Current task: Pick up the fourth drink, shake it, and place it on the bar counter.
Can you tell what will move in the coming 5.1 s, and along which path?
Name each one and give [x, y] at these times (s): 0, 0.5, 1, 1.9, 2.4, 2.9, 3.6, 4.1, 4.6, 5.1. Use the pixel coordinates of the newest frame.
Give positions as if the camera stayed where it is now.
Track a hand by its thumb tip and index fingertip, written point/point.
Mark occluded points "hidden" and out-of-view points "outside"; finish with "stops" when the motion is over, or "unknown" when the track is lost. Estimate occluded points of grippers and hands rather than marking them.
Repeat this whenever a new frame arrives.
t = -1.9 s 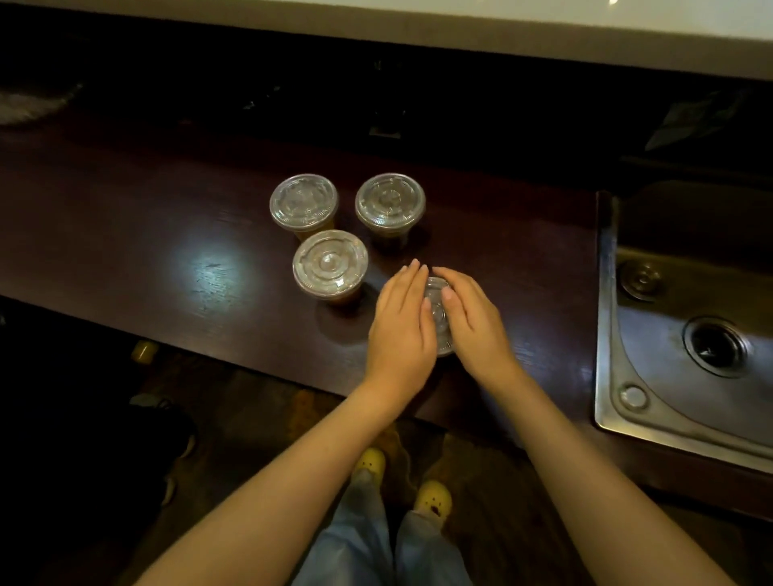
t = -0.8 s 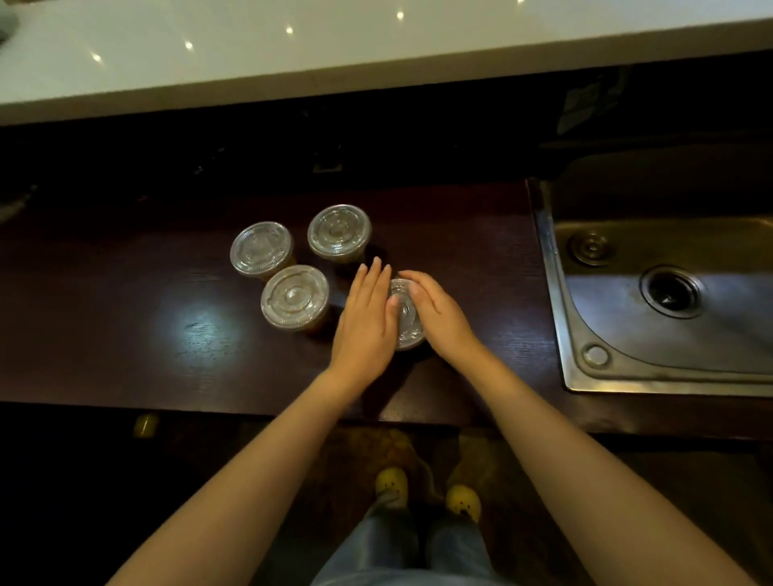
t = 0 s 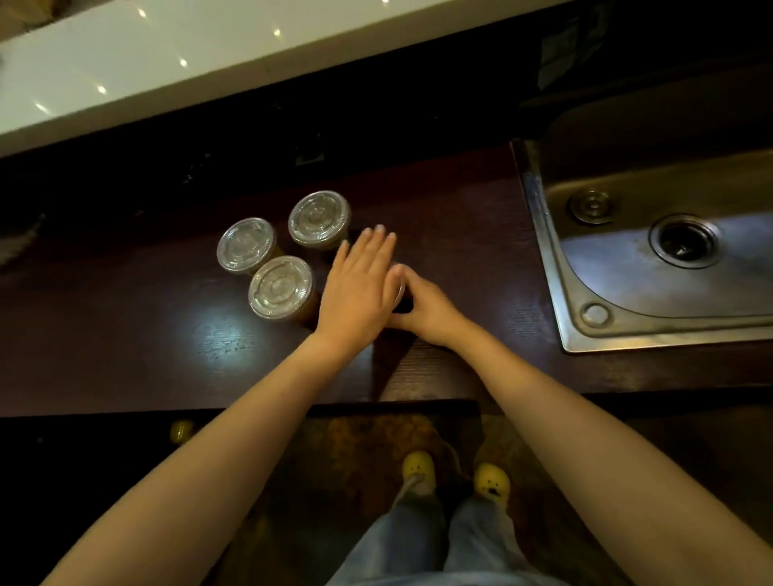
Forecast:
lidded plastic cup of reddish-orange drink: [389, 296] [384, 289] [381, 288] outside outside outside outside outside outside outside
left hand: [396, 264]/[387, 232] [391, 253]/[378, 220] [394, 257]/[382, 225] outside outside outside outside outside outside outside
right hand: [372, 317]/[378, 272] [363, 322]/[386, 268] [370, 318]/[378, 261] outside [241, 14]/outside outside/[234, 14] outside outside outside outside

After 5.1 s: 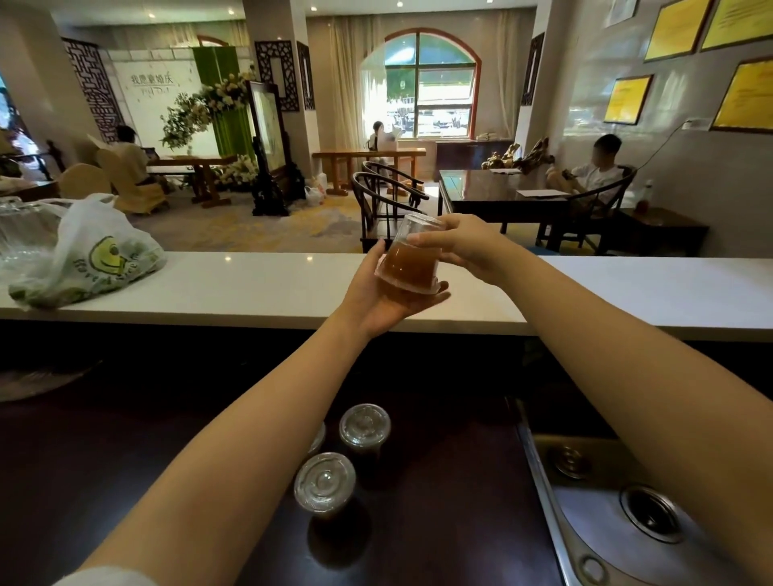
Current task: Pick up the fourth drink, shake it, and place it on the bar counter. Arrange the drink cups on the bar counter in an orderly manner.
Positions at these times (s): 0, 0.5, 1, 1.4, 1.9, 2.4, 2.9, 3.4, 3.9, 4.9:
lidded plastic cup of reddish-orange drink: [412, 256] [415, 244] [393, 283] [347, 346] [311, 356] [309, 299] [334, 248] [349, 270] stops
lidded plastic cup of dark green drink: [365, 431] [365, 431] [365, 431] [365, 431] [360, 429] [355, 357] [379, 246] [399, 266] [393, 269] [395, 271]
left hand: [389, 242]/[420, 260] [410, 219]/[411, 219] [415, 265]/[407, 246] [361, 349]/[353, 301] [318, 361]/[326, 316] [315, 301]/[332, 262] [343, 246]/[349, 213] [358, 270]/[357, 239] [364, 273]/[358, 240] [313, 325]/[303, 332]
right hand: [408, 238]/[417, 234] [432, 213]/[423, 248] [385, 320]/[395, 286] [368, 430]/[377, 384] [363, 457]/[359, 396] [357, 373]/[356, 324] [379, 250]/[387, 231] [389, 268]/[403, 253] [378, 268]/[404, 245] [333, 344]/[352, 342]

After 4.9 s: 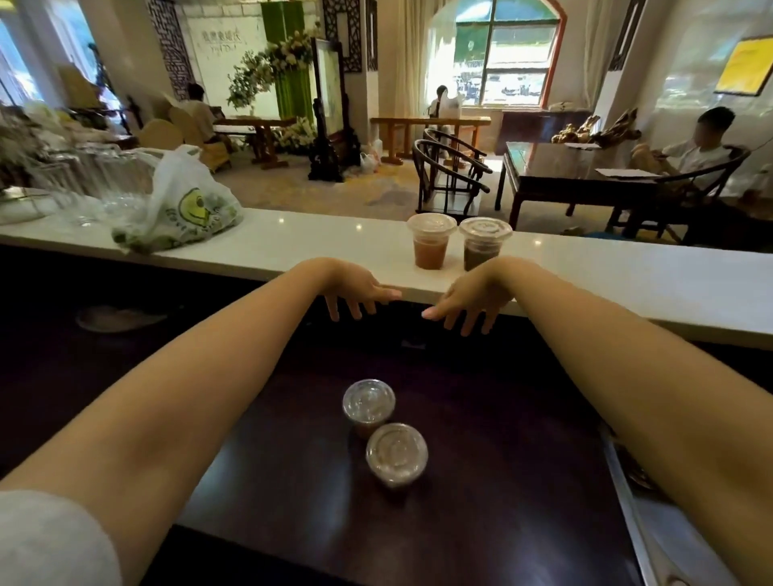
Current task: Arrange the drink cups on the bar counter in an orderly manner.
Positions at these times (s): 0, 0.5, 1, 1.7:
lidded plastic cup of yellow drink: [368, 408] [372, 406] [383, 407] [534, 240]
lidded plastic cup of brown drink: [396, 457] [395, 456] [407, 443] [597, 232]
left hand: [402, 295]/[385, 301] [366, 434]/[376, 374] [373, 423]/[398, 374] [542, 235]/[557, 203]
right hand: [422, 317]/[435, 316] [379, 464]/[406, 411] [389, 466]/[406, 410] [599, 222]/[583, 207]

